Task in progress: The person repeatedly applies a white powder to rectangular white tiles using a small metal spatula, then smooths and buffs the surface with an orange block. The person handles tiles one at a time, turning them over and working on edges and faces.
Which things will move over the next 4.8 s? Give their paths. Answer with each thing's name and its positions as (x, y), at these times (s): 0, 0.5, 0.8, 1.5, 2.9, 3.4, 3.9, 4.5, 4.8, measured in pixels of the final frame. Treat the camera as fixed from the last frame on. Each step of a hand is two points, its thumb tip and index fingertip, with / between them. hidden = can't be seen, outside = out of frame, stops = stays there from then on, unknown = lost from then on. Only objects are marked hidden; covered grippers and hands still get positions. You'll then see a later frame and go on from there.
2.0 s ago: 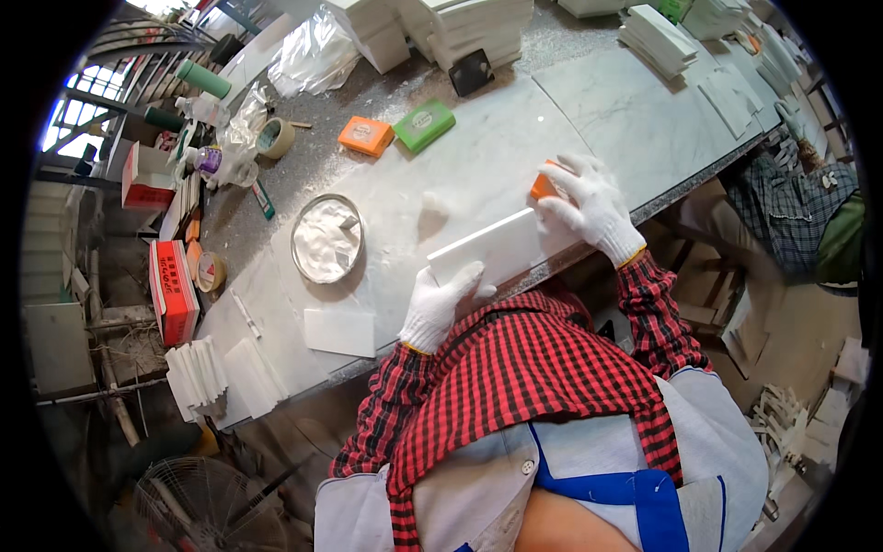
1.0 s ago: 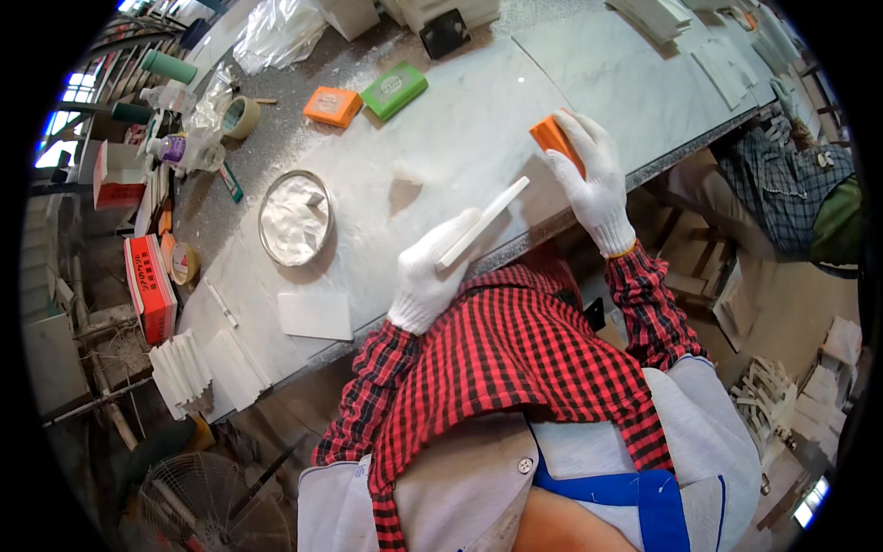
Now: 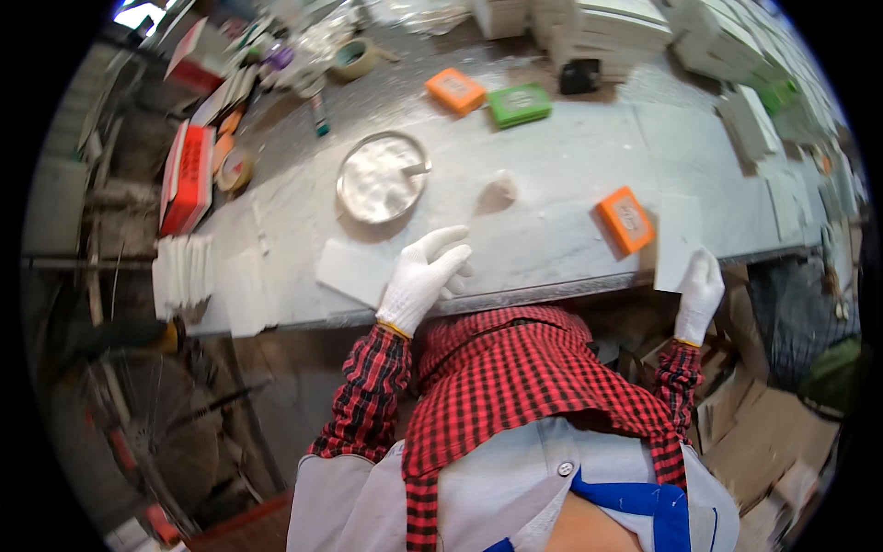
white rectangular tile: (679, 241) (660, 221) stops
white rectangular tile: (353, 273) (365, 277) (366, 273) (376, 295) (377, 267) (386, 271) stops
metal blade spatula: hidden (398, 203) (398, 203) (398, 203) (398, 203) (398, 203) (414, 195) (426, 199) (424, 204)
left hand: (461, 249)/(459, 232) (345, 296)/(315, 261) (326, 285)/(310, 257) (377, 312)/(374, 257) (374, 257)/(377, 239) (378, 245)/(386, 239) (382, 226)/(388, 225) stops
right hand: (698, 254)/(692, 248) (678, 220)/(688, 206) (422, 320)/(401, 269) (404, 307)/(351, 276) (385, 256)/(377, 226) (403, 220)/(411, 182) (433, 192)/(432, 183) (448, 194)/(440, 191) (444, 199)/(438, 194)

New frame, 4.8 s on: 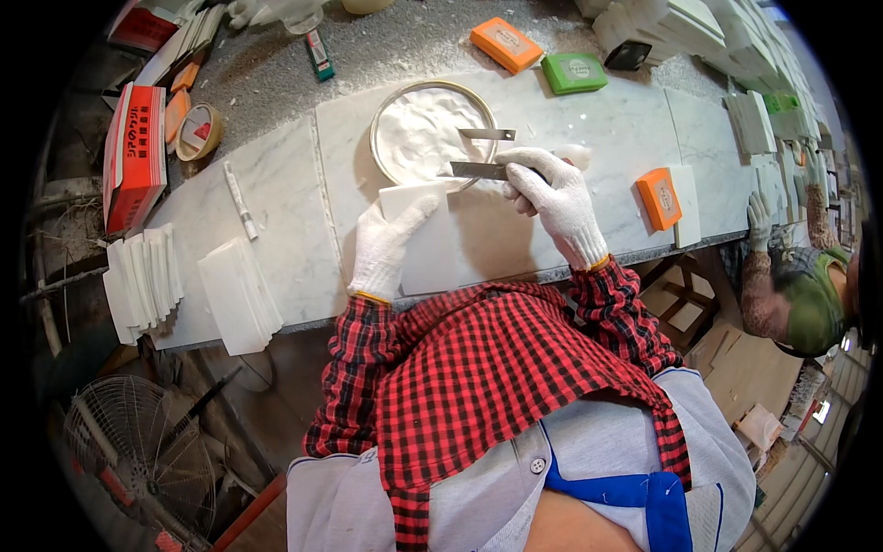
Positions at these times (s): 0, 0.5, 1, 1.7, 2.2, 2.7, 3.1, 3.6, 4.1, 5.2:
white rectangular tile: (419, 240) (420, 240) (419, 241) (419, 241) (418, 240) (424, 254) (431, 255) (424, 242) stops
metal blade spatula: (481, 171) (473, 172) (474, 175) (465, 179) (490, 165) (475, 165) (467, 162) (476, 169) (473, 167) (461, 181)
metal blade spatula: (487, 134) (487, 134) (487, 134) (487, 134) (487, 134) (487, 134) (487, 134) (487, 134) (487, 136) (478, 114)
left hand: (428, 200)/(422, 192) (427, 200)/(422, 193) (427, 202)/(421, 194) (427, 202)/(421, 195) (427, 203)/(423, 194) (433, 219)/(431, 211) (440, 220)/(437, 211) (429, 204)/(427, 195) (428, 202)/(427, 195) (430, 210)/(428, 200)
right hand: (512, 168)/(498, 160) (507, 170)/(489, 158) (503, 174)/(493, 162) (505, 178)/(493, 162) (525, 163)/(514, 155) (575, 185)/(569, 176) (490, 162)/(488, 145) (510, 162)/(498, 152) (507, 161)/(498, 148) (493, 166)/(483, 157)

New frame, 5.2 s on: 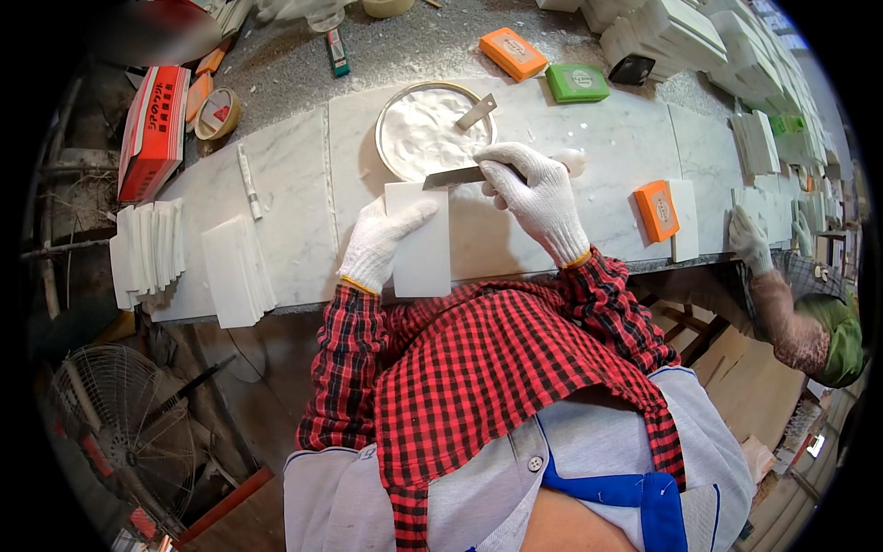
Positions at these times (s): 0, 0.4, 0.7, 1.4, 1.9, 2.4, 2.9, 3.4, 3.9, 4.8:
white rectangular tile: (419, 240) (421, 241) (420, 243) (432, 264) (436, 264) (436, 263) (437, 263) (435, 264) (432, 263) (391, 234)
metal blade spatula: (457, 177) (482, 175) (467, 162) (477, 161) stops
small translucent glue bottle: (571, 164) (571, 164) (571, 164) (571, 169) (519, 225) (509, 221) (502, 217) (497, 217) (522, 209) (563, 154)
left hand: (427, 205)/(428, 196) (428, 206)/(428, 196) (427, 209)/(426, 201) (444, 233)/(442, 222) (447, 229)/(448, 222) (447, 228)/(446, 218) (448, 230)/(446, 218) (447, 229)/(446, 218) (437, 232)/(441, 217) (383, 197)/(389, 180)
right hand: (489, 164)/(480, 156) (516, 160)/(507, 154) (490, 152)/(489, 140) (556, 185)/(553, 167) (523, 226)/(512, 223) (517, 215)/(504, 219) (513, 215)/(501, 218) (503, 214)/(496, 218) (535, 212)/(520, 207) (539, 195)/(562, 169)

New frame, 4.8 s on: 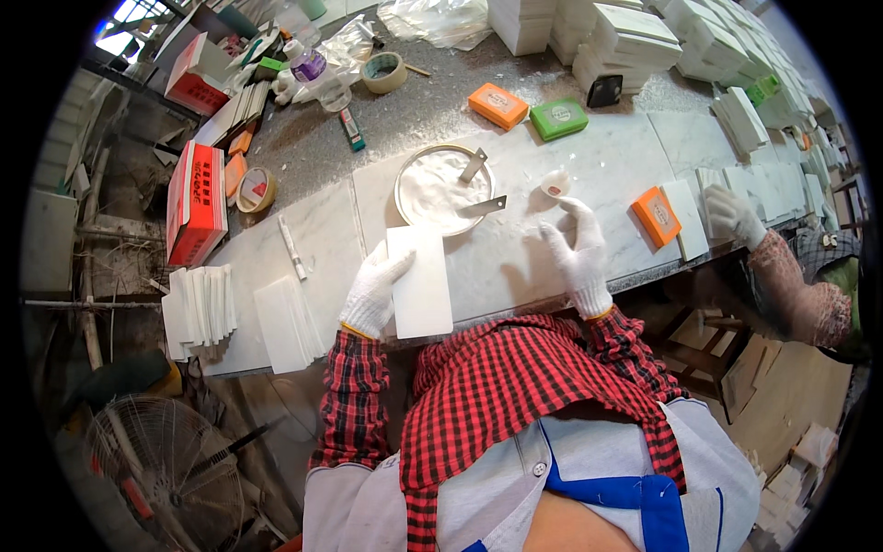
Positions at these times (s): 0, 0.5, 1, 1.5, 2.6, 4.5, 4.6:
white rectangular tile: (419, 282) (412, 270) (405, 259) (392, 248) (456, 296) stops
metal blade spatula: (484, 207) (478, 203) (477, 187) (485, 193) (532, 235) (492, 282) (492, 283)
left hand: (408, 249)/(412, 236) (404, 237)/(410, 223) (402, 225)/(408, 207) (398, 214)/(394, 199) (466, 283)/(463, 249) (476, 304)/(481, 265) (476, 304)/(480, 265)
right hand: (542, 227)/(558, 199) (495, 195)/(486, 196) (492, 189)/(488, 176) (504, 187)/(498, 182) (553, 242)/(551, 237) (518, 288)/(506, 277) (518, 290)/(506, 278)

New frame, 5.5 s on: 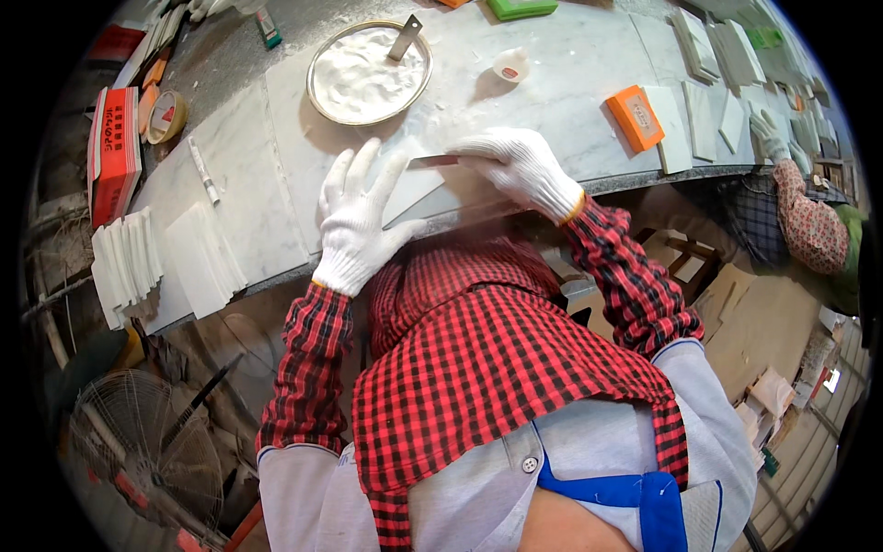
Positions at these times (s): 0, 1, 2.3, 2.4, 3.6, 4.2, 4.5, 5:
metal blade spatula: (436, 161) (421, 188) (470, 190) (465, 168) (494, 152) (437, 175) (433, 185) (468, 126)
left hand: (411, 225)/(394, 154) (413, 211)/(408, 159) (447, 177)/(415, 132) (439, 180)/(407, 132) (419, 215)/(444, 191) (412, 208)/(414, 158) (413, 206)/(402, 146) (429, 210)/(381, 119)
right hand: (468, 164)/(453, 150) (442, 211)/(430, 180) (492, 200)/(485, 168) (493, 189)/(482, 160) (515, 171)/(509, 152) (461, 180)/(448, 167) (466, 201)/(458, 183) (490, 150)/(475, 153)

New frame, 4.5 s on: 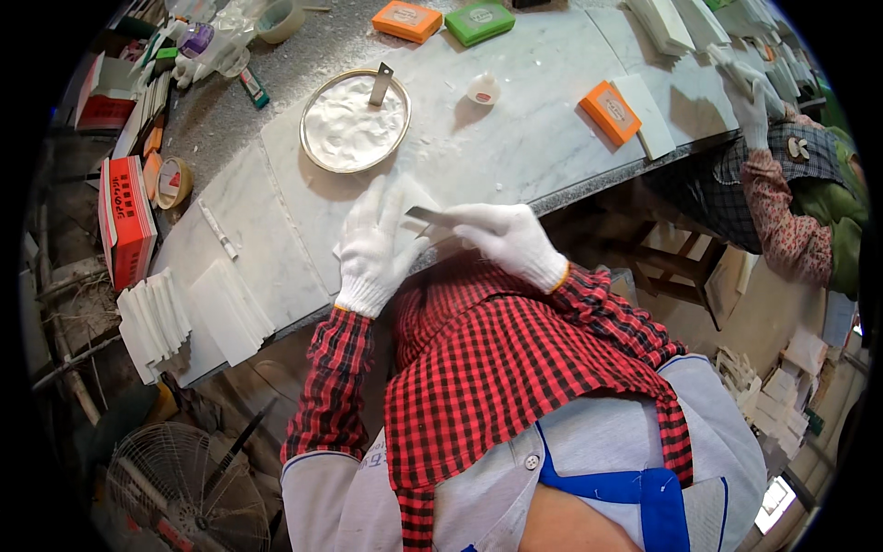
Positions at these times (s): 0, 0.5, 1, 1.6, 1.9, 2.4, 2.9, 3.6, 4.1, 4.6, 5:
white rectangular tile: (397, 221) (406, 212) (408, 207) (409, 199) (412, 206) (408, 179) (423, 195) (389, 214) (412, 216) (388, 226) (362, 212)
metal blade spatula: (432, 217) (452, 159) (384, 165) (389, 199) (366, 182) (453, 95) (440, 136) (398, 152) (434, 126) (417, 132) (396, 149)
left hand: (418, 239)/(397, 186) (431, 241)/(372, 167) (442, 220)/(388, 157) (443, 206)/(396, 171) (437, 204)/(398, 171) (459, 181)/(374, 147) (351, 168)/(374, 155) (410, 206)/(398, 184) (381, 176)/(383, 161) (385, 194)/(357, 166) (390, 220)/(305, 162)
right hand: (464, 227)/(454, 211) (475, 178)/(463, 183) (421, 175)/(409, 176) (433, 208)/(406, 189) (419, 191)/(392, 167) (487, 123)/(463, 101) (470, 161)/(453, 141) (445, 174)/(417, 157) (466, 154)/(441, 141) (445, 127)/(431, 134) (428, 135)/(419, 144)

